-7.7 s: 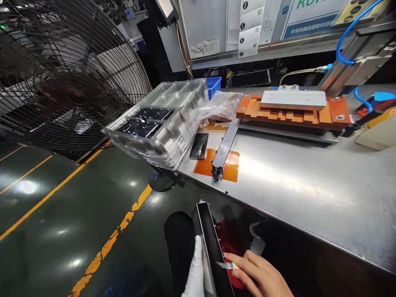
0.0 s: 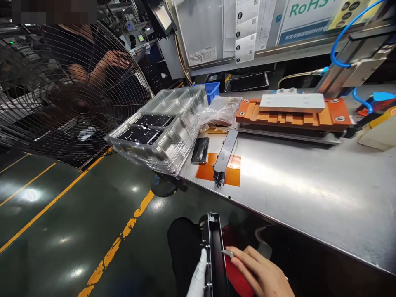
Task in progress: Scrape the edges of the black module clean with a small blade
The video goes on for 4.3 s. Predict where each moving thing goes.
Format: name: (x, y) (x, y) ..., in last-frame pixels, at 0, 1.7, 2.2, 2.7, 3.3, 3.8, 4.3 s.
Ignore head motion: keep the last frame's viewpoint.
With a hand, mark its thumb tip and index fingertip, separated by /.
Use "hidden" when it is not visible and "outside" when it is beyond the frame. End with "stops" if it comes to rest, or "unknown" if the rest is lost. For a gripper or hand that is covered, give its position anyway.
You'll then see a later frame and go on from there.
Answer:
black rectangular module: (215, 256) (183, 259) (179, 263) (215, 265) (228, 273) (229, 272) (229, 275)
small metal blade knife: (229, 253) hidden hidden (244, 249) (249, 256) (254, 261) (242, 257)
left hand: (209, 252)/(218, 250) (183, 248)/(193, 238) (189, 253)/(196, 246) (205, 269)/(204, 247) (213, 260)/(212, 253) (211, 259)/(215, 253) (209, 267)/(215, 249)

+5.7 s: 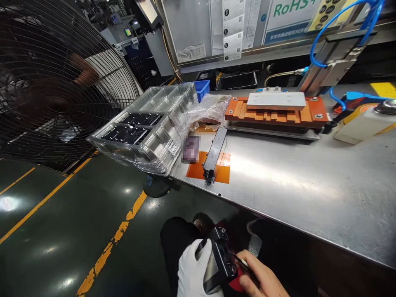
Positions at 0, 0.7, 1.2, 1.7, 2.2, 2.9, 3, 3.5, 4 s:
black rectangular module: (217, 261) (198, 253) stops
small metal blade knife: hidden (235, 265) (234, 270) (253, 257) (250, 252) (241, 264) stops
left hand: (207, 280)/(206, 241) (192, 262)/(202, 229) (194, 254)/(207, 230) (193, 260)/(206, 230) (192, 261)/(208, 232) stops

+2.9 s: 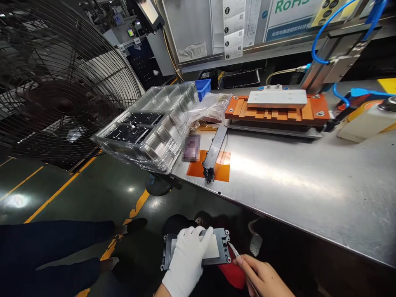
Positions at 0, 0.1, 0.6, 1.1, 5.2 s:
black rectangular module: (196, 250) (197, 250) (198, 250) (197, 251) (203, 255)
small metal blade knife: (240, 261) (241, 262) (240, 261) (239, 261) (236, 252)
left hand: (194, 257)/(210, 228) (194, 257)/(211, 229) (196, 256)/(211, 228) (194, 255)/(210, 229) (203, 257)/(210, 269)
right hand: (237, 255)/(235, 274) (235, 255)/(235, 276) (235, 254)/(234, 274) (233, 253)/(234, 272) (226, 267)/(241, 270)

